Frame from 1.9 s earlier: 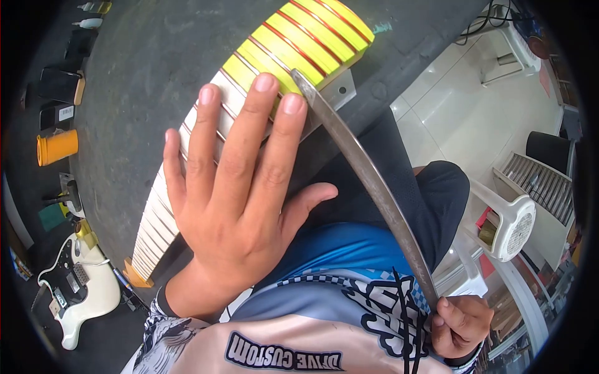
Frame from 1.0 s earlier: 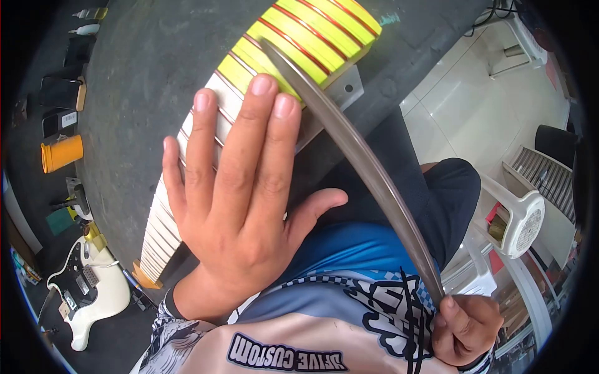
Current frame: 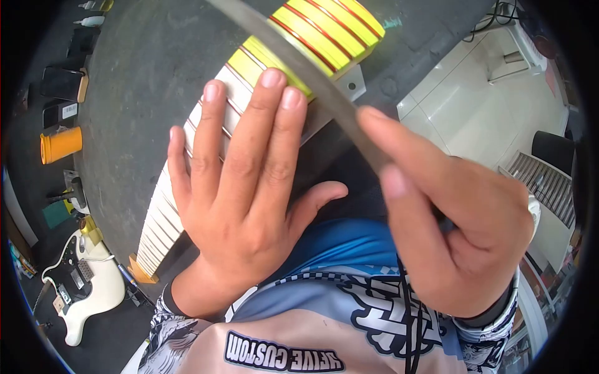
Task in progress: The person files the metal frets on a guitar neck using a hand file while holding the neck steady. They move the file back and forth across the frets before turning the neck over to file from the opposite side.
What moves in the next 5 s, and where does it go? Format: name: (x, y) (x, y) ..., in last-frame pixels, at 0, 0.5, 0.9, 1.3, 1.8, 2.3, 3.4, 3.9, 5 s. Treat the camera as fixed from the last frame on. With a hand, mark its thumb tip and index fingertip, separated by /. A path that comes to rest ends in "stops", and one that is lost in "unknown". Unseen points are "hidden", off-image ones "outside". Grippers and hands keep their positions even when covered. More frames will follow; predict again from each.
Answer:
long metal hand file: (295, 64) (392, 156) (389, 169) (375, 157) (345, 122) (290, 64) (393, 180) (307, 80) (394, 170)
guitar neck with yellow tape: (230, 114) (228, 114) (222, 132) (226, 120) (228, 119) (229, 117) (240, 130) (240, 131) (245, 135)
left hand: (333, 186)/(280, 92) (332, 183)/(284, 90) (327, 181)/(290, 91) (330, 182)/(286, 90) (330, 182)/(281, 89) (333, 179)/(280, 87) (334, 184)/(292, 100) (333, 186)/(281, 101) (336, 190)/(289, 102)
right hand: (412, 189)/(385, 122) (456, 309)/(460, 286) (444, 313)/(448, 292) (443, 305)/(444, 281) (436, 279)/(431, 242) (405, 171)/(373, 109) (442, 311)/(447, 293) (417, 255)/(404, 200) (450, 308)/(452, 285)

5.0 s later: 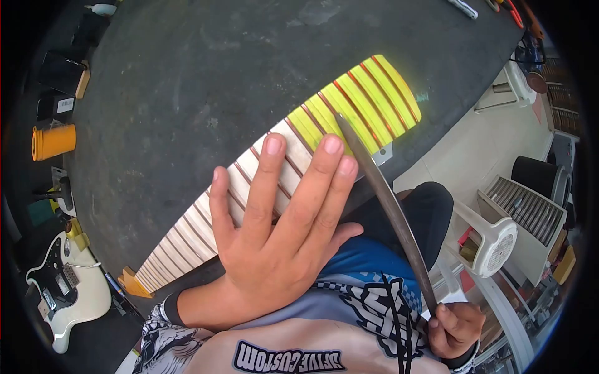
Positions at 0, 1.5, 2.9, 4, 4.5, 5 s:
long metal hand file: (393, 208) (398, 208) (378, 157) (369, 162) (387, 203) (360, 155)
left hand: (354, 230)/(332, 161) (346, 220)/(338, 157) stops
right hand: (435, 318)/(437, 300) (442, 314)/(441, 306) (436, 296)/(433, 276) (427, 298)/(431, 274) (435, 311)/(435, 299) (423, 286)/(425, 263)

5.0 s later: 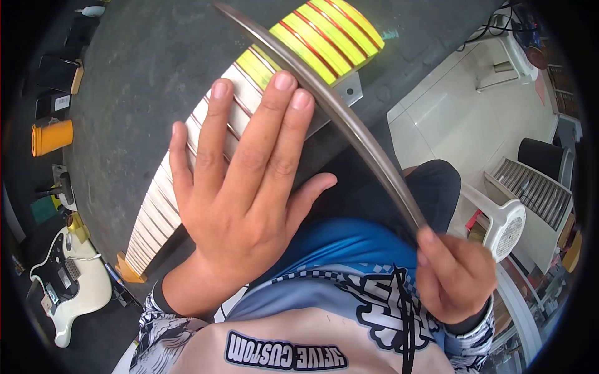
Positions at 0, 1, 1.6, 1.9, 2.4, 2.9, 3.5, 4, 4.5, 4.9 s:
long metal hand file: (335, 108) (398, 180) (369, 137) (319, 85) (333, 106) (364, 147) (405, 119) (392, 171) (381, 166) (296, 66)
right hand: (423, 261)/(421, 227) (450, 301)/(447, 290) (440, 285)/(435, 264) (417, 238)/(404, 203) (417, 254)/(411, 216) (426, 286)/(432, 266) (447, 280)/(455, 265) (443, 292)/(441, 279) (440, 290)/(438, 276) (400, 201)/(378, 160)

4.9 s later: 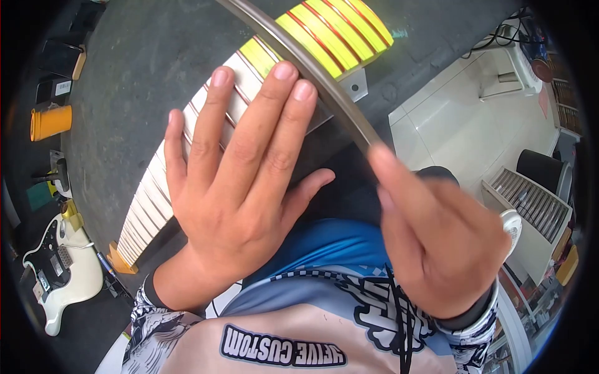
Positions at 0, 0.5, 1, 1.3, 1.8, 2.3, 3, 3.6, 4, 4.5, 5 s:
long metal hand file: (301, 58) (402, 154) (390, 185) (384, 174) (302, 57) (368, 151) (402, 171) (384, 181) (339, 99) (379, 167) (367, 76)
right hand: (401, 203)/(381, 159) (441, 298)/(444, 286) (435, 310)/(433, 298) (433, 308)/(432, 295) (402, 217)/(385, 171) (433, 299)/(432, 279) (441, 306)/(443, 294) (436, 312)/(436, 299) (423, 262)/(418, 228) (434, 309)/(433, 294) (437, 240)/(437, 204)

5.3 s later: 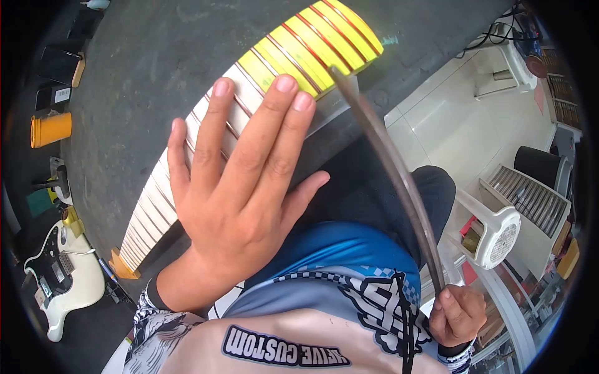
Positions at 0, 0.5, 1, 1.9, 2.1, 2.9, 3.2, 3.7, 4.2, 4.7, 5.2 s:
long metal hand file: (400, 168) (382, 180) (293, 59) (402, 177) (390, 180) (329, 111) (296, 68) (329, 110) (392, 147) (376, 178) (331, 111)
right hand: (442, 301)/(443, 288) (437, 304)/(435, 291) (399, 215)/(378, 164) (442, 306)/(444, 292) (437, 303)/(438, 288) (405, 263)/(405, 231) (391, 216)/(382, 167) (403, 264)/(399, 229) (427, 294)/(433, 277) (420, 303)/(427, 291) (404, 258)/(405, 225)

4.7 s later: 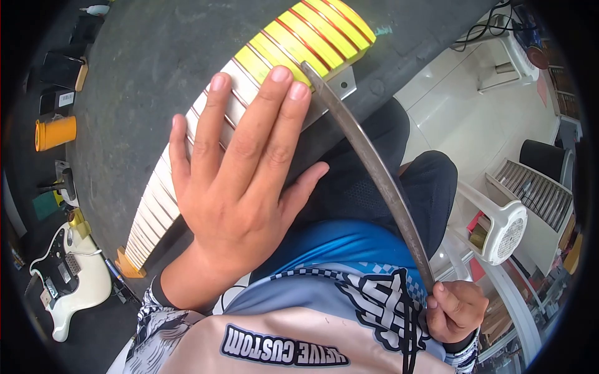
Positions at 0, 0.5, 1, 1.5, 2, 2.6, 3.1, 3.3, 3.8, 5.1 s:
long metal hand file: (378, 170) (330, 102) (352, 130) (288, 53) (383, 150) (362, 161) (283, 46) (353, 72) (375, 163) (402, 164)
right hand: (426, 298)/(433, 284) (408, 250)/(407, 214) (421, 273)/(424, 248) (386, 174)/(364, 117) (432, 289)/(437, 272) (421, 289)/(426, 272) (367, 138)/(338, 85) (425, 209)/(425, 162) (432, 295)/(436, 277) (442, 300)/(448, 281)

